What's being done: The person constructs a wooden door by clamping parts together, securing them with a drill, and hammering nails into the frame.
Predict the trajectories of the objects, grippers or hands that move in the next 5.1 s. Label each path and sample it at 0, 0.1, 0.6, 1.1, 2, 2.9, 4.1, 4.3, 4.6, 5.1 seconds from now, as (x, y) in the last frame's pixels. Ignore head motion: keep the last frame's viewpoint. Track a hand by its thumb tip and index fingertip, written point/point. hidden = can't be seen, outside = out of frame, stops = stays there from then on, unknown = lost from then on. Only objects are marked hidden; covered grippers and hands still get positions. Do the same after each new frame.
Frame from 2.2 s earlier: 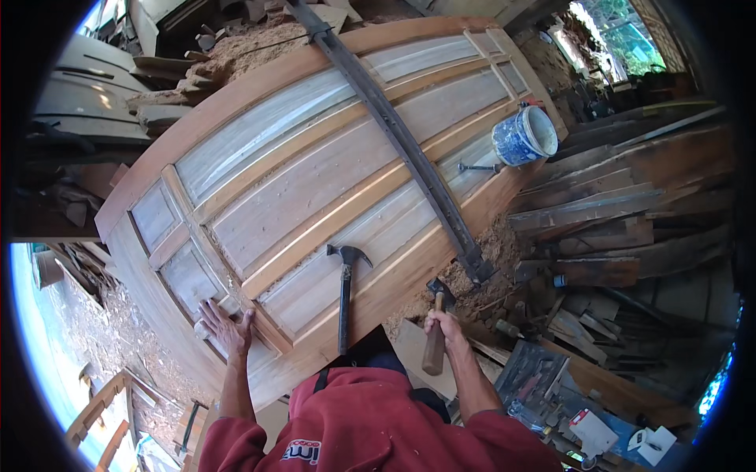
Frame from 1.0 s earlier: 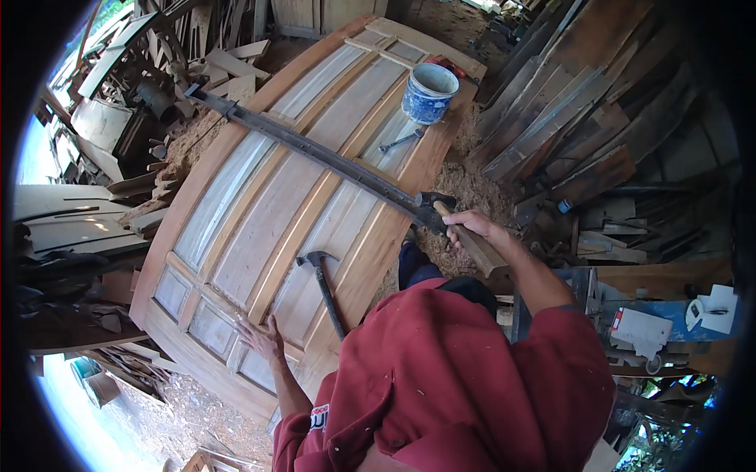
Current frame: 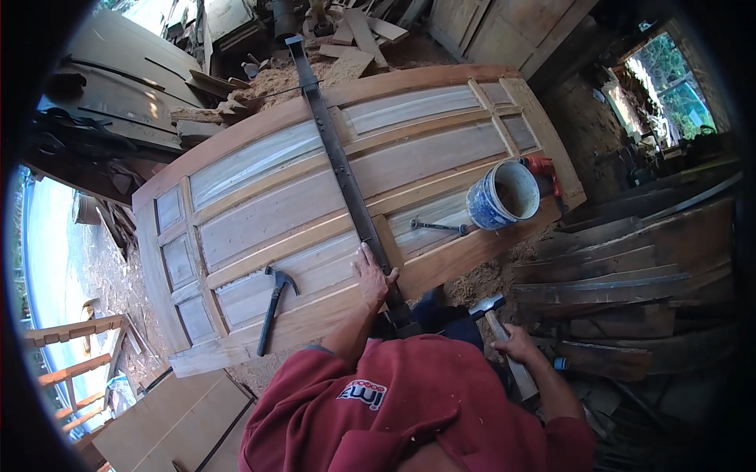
small sledgehammer with wooden handle: (504, 342) (499, 324) (438, 264) (440, 244) (448, 236) stops
left hand: (398, 270)/(362, 245) (391, 270)/(356, 246) (377, 278)/(342, 256) (379, 276)/(346, 250) (385, 223)/(372, 205) (454, 312)/(442, 312) (407, 365)/(405, 370) (411, 374)/(409, 376) (401, 370)/(399, 370) (362, 369)/(360, 368)
right hand: (493, 345)/(497, 334) (491, 331)/(493, 312) (442, 263)/(441, 249) (450, 252)/(448, 237) (459, 221)/(451, 206) (484, 268)/(467, 261) (455, 290)/(449, 283) (453, 284)/(445, 277) (434, 259)/(427, 254) (426, 292)/(422, 284)

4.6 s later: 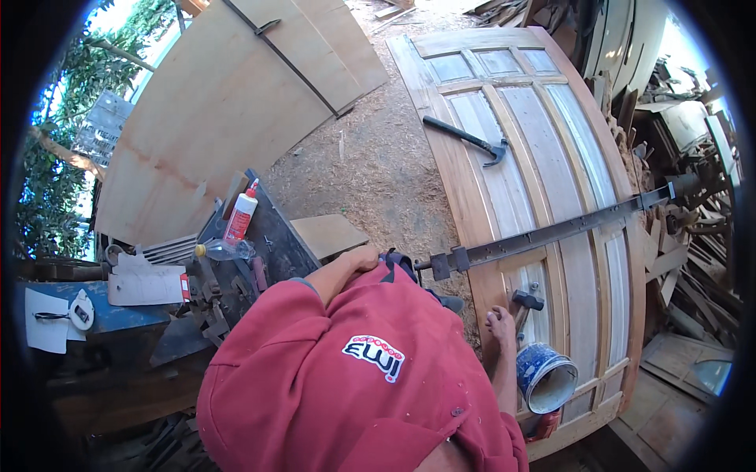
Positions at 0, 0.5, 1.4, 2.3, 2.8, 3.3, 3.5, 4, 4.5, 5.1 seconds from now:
long thin metal bar clamp: (260, 34) (260, 34) (260, 34) (248, 29) (248, 30) (285, 5) outside outside (456, 131) (490, 278)
left hand: (376, 266)/(374, 264) (379, 227)/(378, 227) (349, 154)/(348, 155) (268, 47)/(261, 57) (269, 48)/(261, 58) (308, 42)/(306, 51) (342, 28)/(334, 38) (397, 43)/(379, 48) (407, 107)/(407, 97) (480, 252)/(490, 242)
right hand: (490, 315)/(493, 308) (463, 301)/(468, 299) (451, 214)/(457, 212) (400, 109)/(412, 116) (409, 122)/(422, 127) (385, 91)/(398, 96) (376, 65)/(386, 65) (407, 18)/(416, 10) (453, 156)/(460, 166) (423, 304)/(437, 318)

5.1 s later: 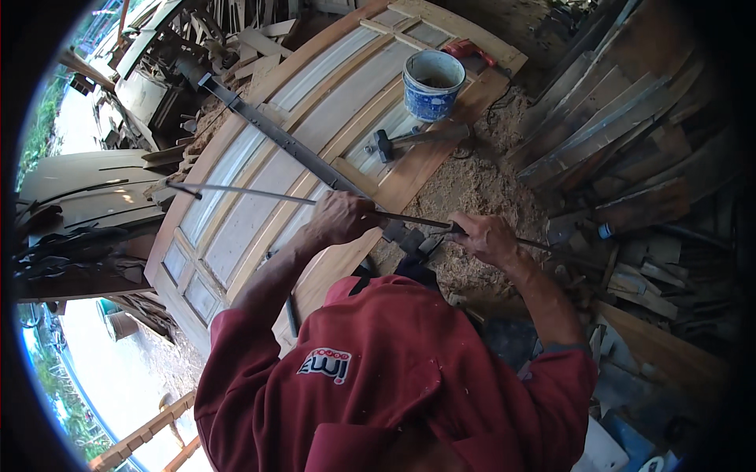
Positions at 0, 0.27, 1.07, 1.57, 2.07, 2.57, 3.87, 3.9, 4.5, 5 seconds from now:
long thin metal bar clamp: (408, 218) (462, 166) (419, 41) outside outside outside (499, 162) (498, 167) (486, 219) (458, 207)
left hand: (376, 225)/(362, 221) (391, 180)/(376, 174) (356, 105)/(348, 84) (438, 117)/(432, 106) (445, 63)/(424, 52) (487, 7)/outside (521, 214)/(530, 225) (522, 217)/(531, 228) (509, 242)/(517, 247) (513, 253)/(527, 257)
right hand: (452, 240)/(455, 219) (495, 233)/(501, 220) (495, 148)/(498, 129) outside unknown

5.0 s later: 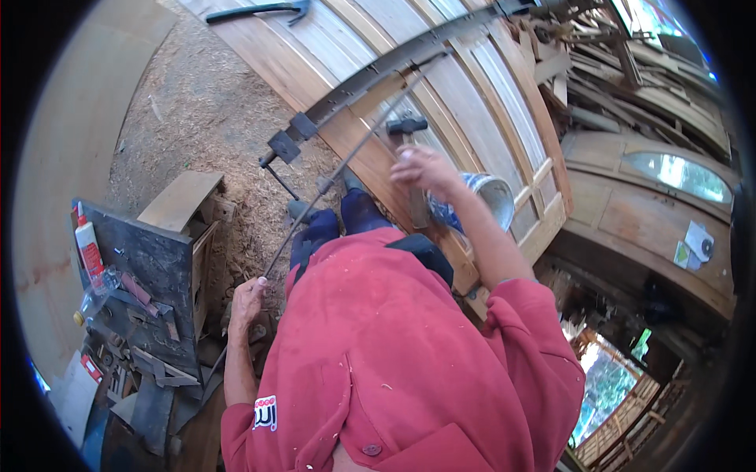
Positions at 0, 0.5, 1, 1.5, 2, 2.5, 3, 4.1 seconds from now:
claw hammer with black handle: (262, 9) (262, 9) (253, 10) (290, 36) (254, 203) (261, 193) (250, 201) (293, 170)
long thin metal bar clamp: (313, 204) (303, 231) (313, 233) (291, 251) (289, 240) (289, 232) (290, 226) (278, 228)
left hand: (264, 279)/(262, 297) (272, 282)/(266, 298) (281, 284)/(272, 299) (282, 276)/(280, 289) (278, 270)/(276, 281) (274, 266)/(272, 276) (271, 261)/(269, 272) (266, 255)/(264, 265)
right hand: (409, 152)/(402, 150) (349, 37)/(348, 28) (286, 2)/(293, 2) (271, 33)/(254, 9) (275, 184)/(265, 196) (277, 173)/(275, 190) (274, 173)/(264, 187) (312, 145)/(303, 152)

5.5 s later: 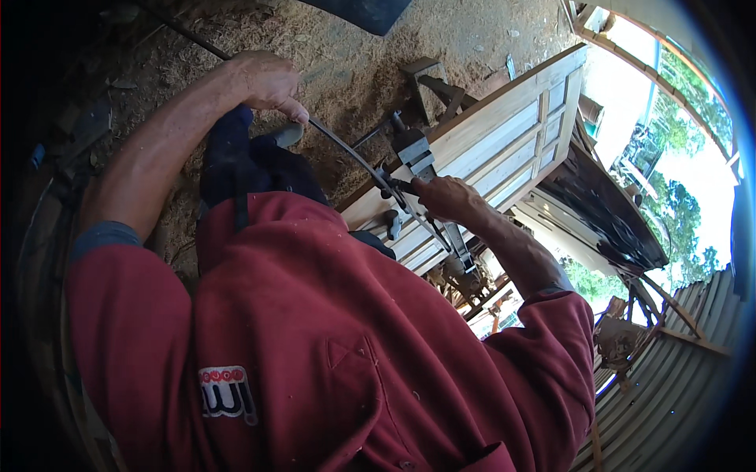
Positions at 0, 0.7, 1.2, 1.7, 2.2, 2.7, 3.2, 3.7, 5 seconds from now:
small sledgehammer with wooden handle: (380, 229) (380, 229) (380, 229) (380, 229) (380, 229) (380, 229) (378, 237) (394, 259) (302, 198)
claw hammer with black handle: (422, 191) (413, 146) (406, 126) (403, 133) (445, 213) (378, 250) (373, 255) stops
long thin metal bar clamp: (346, 147) (350, 151) (351, 151) (351, 150) (358, 157) (335, 143) (329, 134) (327, 132) (330, 111)
left hand: (299, 122)/(269, 104) (301, 119)/(266, 100) (298, 122)/(263, 102) (299, 125)/(262, 103) (296, 115)/(263, 97) (260, 93)/(249, 80) (264, 97)/(244, 80) (291, 99)/(251, 91) (226, 52)/(201, 29)
right hand: (421, 203)/(420, 192) (424, 170)/(418, 150) (423, 161)/(418, 146) (423, 173)/(419, 162) (429, 224)/(441, 225) (383, 244)/(385, 242) (351, 217)/(360, 226) (387, 233)/(386, 234) (285, 182)/(294, 174)

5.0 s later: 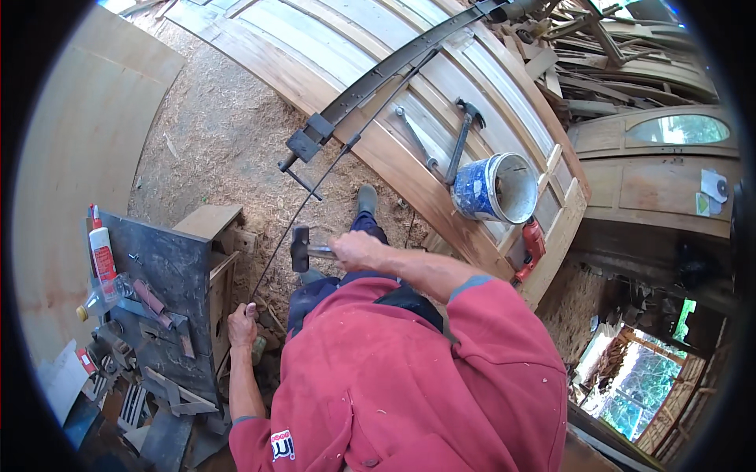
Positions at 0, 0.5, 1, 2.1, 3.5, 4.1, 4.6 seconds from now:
small sledgehammer with wooden handle: (340, 254) (337, 262) (345, 251) (359, 230) (489, 80) (485, 81) (489, 91)
long thin metal bar clamp: (301, 206) (300, 201) (294, 209) (309, 203) (347, 198) (354, 186) (358, 184)
left hand: (254, 303)/(247, 315) (252, 303)/(245, 314) (254, 304)/(246, 315) (255, 307)/(248, 319) (297, 238)/(286, 264) (317, 207)/(302, 237) (321, 200)/(306, 227)
right hand: (346, 252)/(345, 240) (339, 260)/(335, 250) (343, 259)/(342, 246) (362, 241)/(362, 227) (478, 104)/(477, 107) (474, 100)/(475, 105) (477, 108)/(480, 114)

